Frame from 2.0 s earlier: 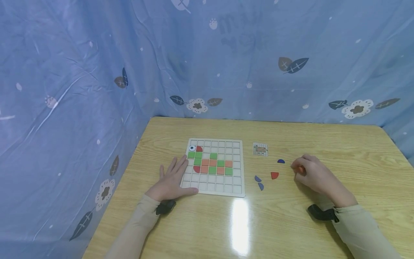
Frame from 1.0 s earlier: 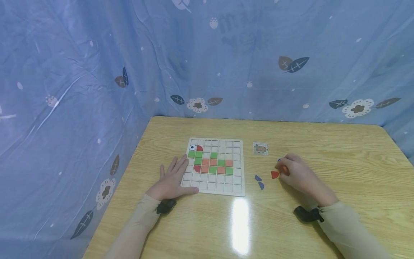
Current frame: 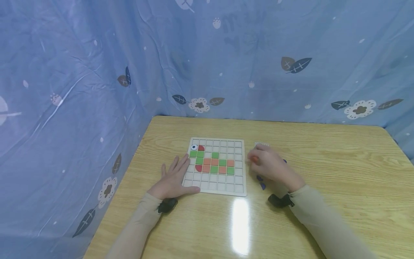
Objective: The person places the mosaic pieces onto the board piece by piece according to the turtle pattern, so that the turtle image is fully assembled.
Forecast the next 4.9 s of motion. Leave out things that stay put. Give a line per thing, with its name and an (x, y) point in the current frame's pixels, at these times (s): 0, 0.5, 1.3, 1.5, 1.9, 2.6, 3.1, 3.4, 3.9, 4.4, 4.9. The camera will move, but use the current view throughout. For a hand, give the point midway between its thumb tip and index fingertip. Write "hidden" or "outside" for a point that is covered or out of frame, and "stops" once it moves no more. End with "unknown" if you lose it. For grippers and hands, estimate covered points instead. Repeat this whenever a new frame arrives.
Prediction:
orange square tile: (255, 159) (233, 154) (223, 154) stops
red quarter-circle tile: hidden (293, 181) (293, 181) (293, 181) (293, 181) (293, 181) (293, 181) (293, 181) (292, 180) (287, 179) (273, 173)
right hand: (253, 162) (230, 160) (221, 159) (221, 159) (223, 159) (251, 163) (284, 171) (292, 178) (292, 184) (285, 184) (269, 177)

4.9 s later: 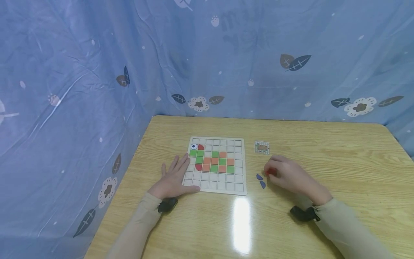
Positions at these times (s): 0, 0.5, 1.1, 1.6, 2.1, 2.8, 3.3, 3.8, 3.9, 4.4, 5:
red quarter-circle tile: (272, 171) (243, 163) (217, 153) (208, 150) (209, 153) stops
right hand: (269, 175) (241, 168) (215, 157) (206, 155) (206, 157) (208, 155) (229, 154) (256, 161) (260, 162) (274, 176) (273, 177)

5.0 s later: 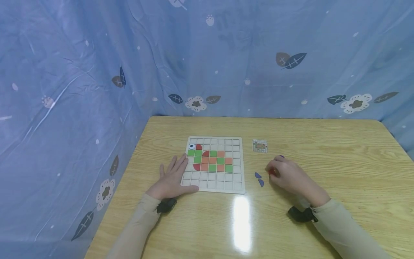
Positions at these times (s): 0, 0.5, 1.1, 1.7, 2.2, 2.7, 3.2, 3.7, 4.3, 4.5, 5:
red quarter-circle tile: (272, 171) (269, 170) (252, 160) (232, 153) (229, 151) stops
blue semicircle tile: (282, 156) (282, 156) (282, 156) (282, 156) (282, 156) (282, 156) (282, 156) (281, 157) (280, 157) (280, 157) (273, 160)
right hand: (271, 175) (266, 174) (249, 164) (229, 157) (226, 155) (227, 157) (237, 154) (253, 157) (276, 159) (277, 160) (272, 163)

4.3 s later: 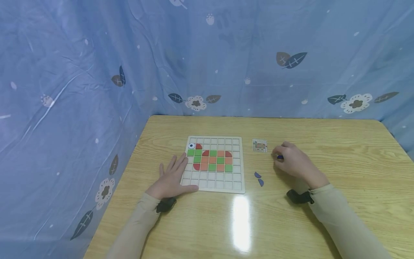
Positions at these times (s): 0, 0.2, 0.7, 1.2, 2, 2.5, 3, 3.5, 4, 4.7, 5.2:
blue semicircle tile: (280, 157) (280, 157) (273, 159) (256, 160) (237, 158) (238, 159) stops
right hand: (276, 159) (277, 160) (271, 163) (254, 164) (235, 161) (236, 162) (236, 162) (243, 161) (253, 171) (256, 174) (257, 175)

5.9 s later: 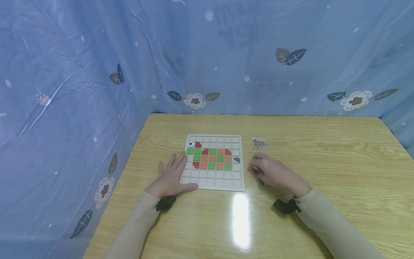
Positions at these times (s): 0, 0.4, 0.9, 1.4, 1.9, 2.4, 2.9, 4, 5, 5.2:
blue semicircle tile: (256, 172) (255, 172) (254, 172) (235, 171) (208, 172) (201, 173) stops
right hand: (256, 173) (256, 174) (253, 177) (234, 176) (208, 178) (200, 178) (201, 177) (249, 178) (258, 186) (256, 184)

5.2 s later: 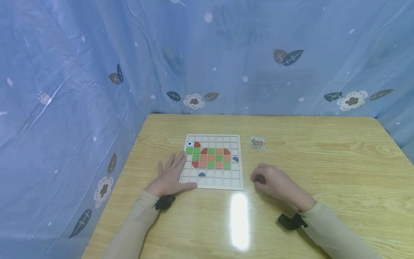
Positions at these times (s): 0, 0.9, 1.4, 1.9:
blue semicircle tile: (257, 181) (221, 172) (220, 173) hidden
right hand: (254, 183) (219, 176) (217, 176) unknown

